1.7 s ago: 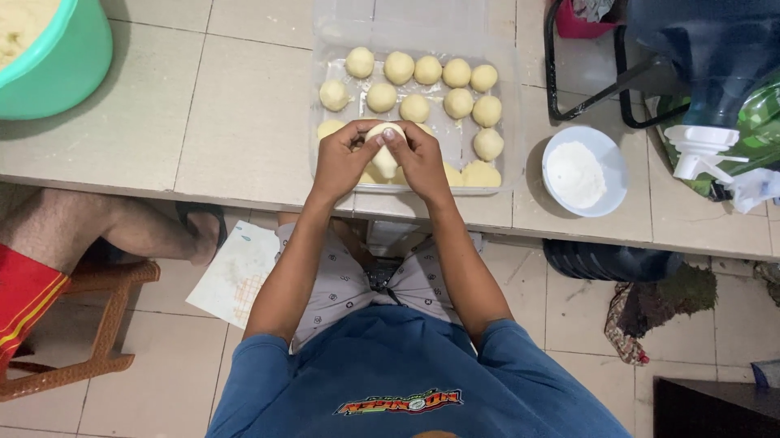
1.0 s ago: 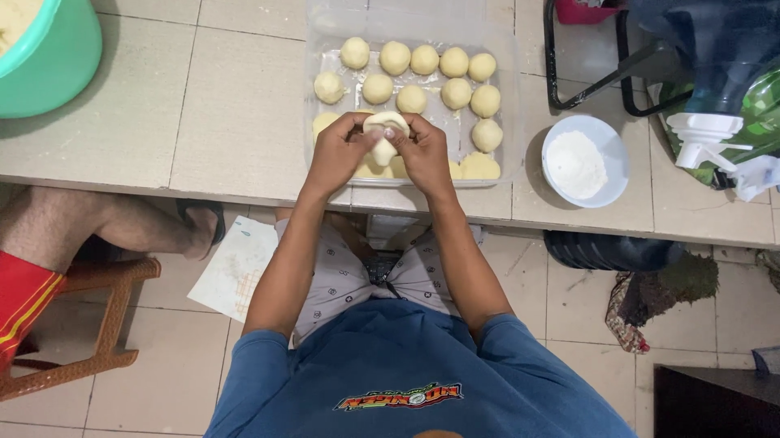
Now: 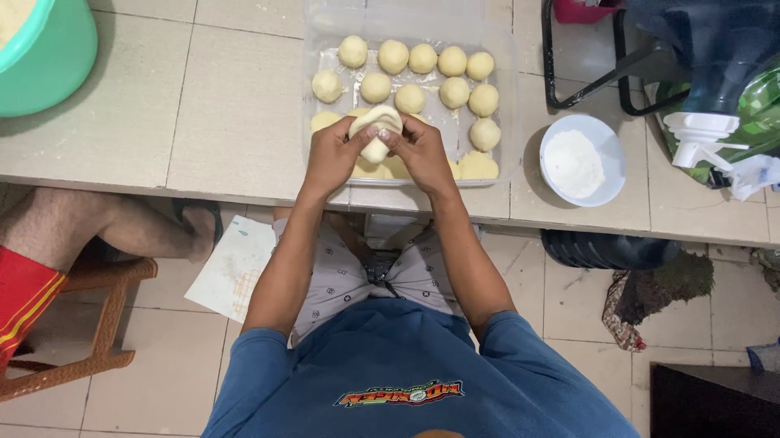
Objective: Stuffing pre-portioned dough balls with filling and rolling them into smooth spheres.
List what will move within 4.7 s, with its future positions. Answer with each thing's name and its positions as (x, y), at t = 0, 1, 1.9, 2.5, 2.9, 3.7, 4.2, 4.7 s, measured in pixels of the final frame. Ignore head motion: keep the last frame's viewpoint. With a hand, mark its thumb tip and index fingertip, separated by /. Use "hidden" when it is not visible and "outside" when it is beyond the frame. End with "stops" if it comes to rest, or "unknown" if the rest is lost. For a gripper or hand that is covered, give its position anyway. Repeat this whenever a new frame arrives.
left hand: (375, 127)/(375, 128) (372, 130)/(365, 124) (381, 139)/(366, 101) (378, 134)/(374, 126) (367, 138)/(369, 122) (373, 130)/(364, 129) (381, 134)/(384, 123) (376, 128)/(377, 112)
right hand: (380, 132)/(380, 120) (385, 126)/(384, 105) (386, 131)/(388, 109) (386, 128)/(385, 107) (387, 132)/(382, 120) (392, 125)/(388, 108) stops

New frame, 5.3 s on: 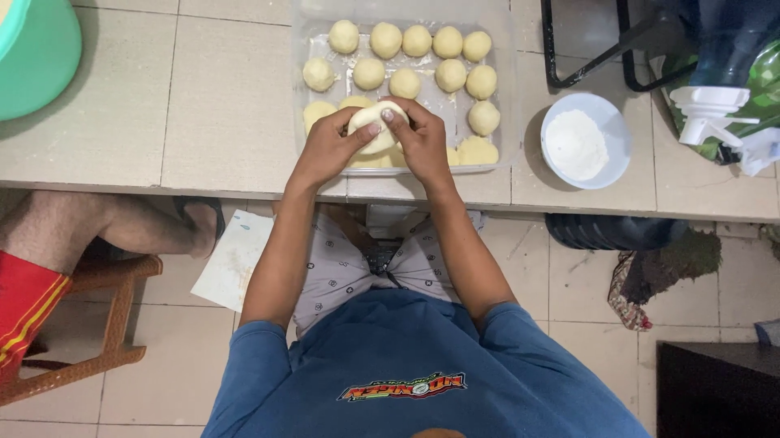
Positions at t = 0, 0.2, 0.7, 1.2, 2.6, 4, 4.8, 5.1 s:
pale dough ball: (377, 125) (367, 121) (367, 127) (374, 124) (368, 124) (371, 120) (354, 122) (361, 123)
left hand: (380, 127)/(377, 119) (370, 117)/(368, 110) (369, 121)/(375, 103) (377, 126)/(369, 107) (368, 119)/(365, 103) (377, 120)/(375, 109) (364, 120)/(366, 102) (366, 113)/(367, 107)
right hand: (387, 111)/(382, 97) (375, 122)/(377, 92) (375, 129)/(373, 111) (381, 118)/(383, 99) (376, 123)/(375, 101) (381, 119)/(378, 112) (374, 125)/(364, 113) (369, 126)/(381, 86)

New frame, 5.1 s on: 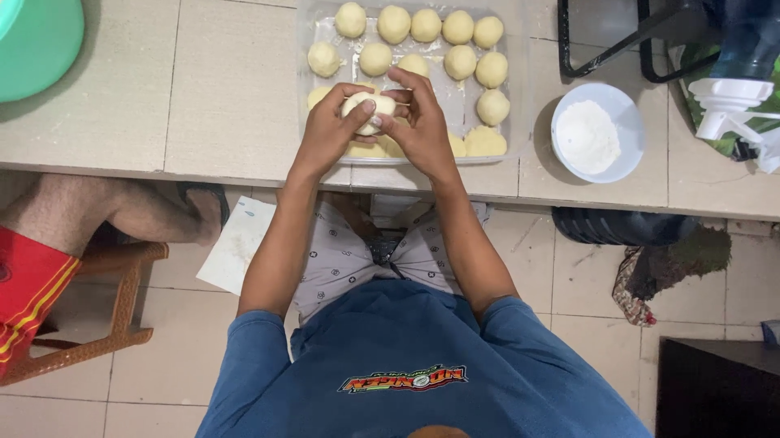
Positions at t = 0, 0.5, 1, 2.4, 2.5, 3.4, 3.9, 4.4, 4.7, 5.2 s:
pale dough ball: (367, 112) (375, 108) (377, 107) (363, 104) (367, 105) (359, 101) (363, 96) stops
left hand: (372, 101)/(373, 95) (382, 117)/(378, 92) (383, 117)/(381, 101) (370, 120)/(371, 83) (375, 123)/(374, 82) (372, 110)/(360, 78) (374, 103)/(369, 79) (382, 113)/(374, 91) (373, 117)/(377, 79) (377, 108)/(372, 79)
right hand: (375, 115)/(389, 73) (385, 107)/(387, 85) (393, 102)/(387, 79) (377, 114)/(375, 97) (380, 114)/(385, 87) (381, 109)/(372, 92) (378, 109)/(378, 87) (392, 108)/(382, 87) (381, 115)/(375, 113) (388, 105)/(388, 80)

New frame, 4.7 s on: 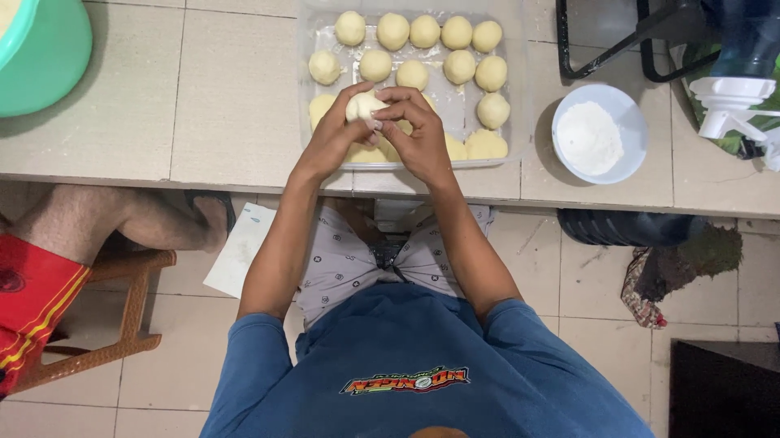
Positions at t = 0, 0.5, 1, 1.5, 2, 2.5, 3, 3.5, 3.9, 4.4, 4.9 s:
pale dough ball: (364, 108) (366, 104) (358, 103) (353, 99) (359, 99) (350, 96) (344, 93) (343, 93) (335, 97) (375, 118) (393, 114)
left hand: (372, 122)/(375, 85) (376, 113)/(371, 85) (373, 131)/(359, 72) (366, 107)/(366, 89) (375, 106)/(363, 79) (370, 109)/(356, 75) (357, 97)/(350, 75) (365, 101)/(346, 72) (359, 109)/(335, 69) (384, 139)/(372, 71) (383, 126)/(377, 93)
right hand: (379, 120)/(374, 118) (386, 109)/(386, 85) (379, 116)/(375, 105) (375, 115)/(376, 94) (388, 112)/(382, 90) (378, 120)/(369, 98) (378, 133)/(361, 118) (372, 136)/(367, 104) (357, 167)/(344, 150) (374, 135)/(380, 96) (406, 119)/(393, 83)

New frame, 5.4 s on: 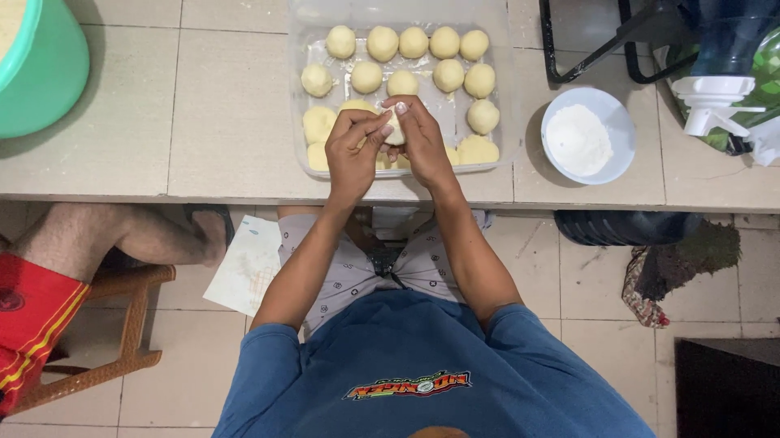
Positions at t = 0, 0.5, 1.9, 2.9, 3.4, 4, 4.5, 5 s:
pale dough ball: (391, 125) (392, 133) (389, 139) (393, 135) (392, 133) (377, 134) (383, 125) (382, 114)
left hand: (387, 125)/(387, 109) (393, 141)/(392, 118) (388, 133)/(386, 126) (382, 134)/(385, 118) (386, 137)/(386, 123) (369, 129)/(370, 116) (371, 128)/(365, 116) (367, 119)/(363, 109)
right hand: (405, 107)/(387, 102) (410, 101)/(380, 105) (398, 111)/(375, 110) (407, 110)/(387, 105) (404, 108)/(385, 103) (386, 121)/(369, 102) (390, 127)/(380, 103) (379, 135)/(387, 93)

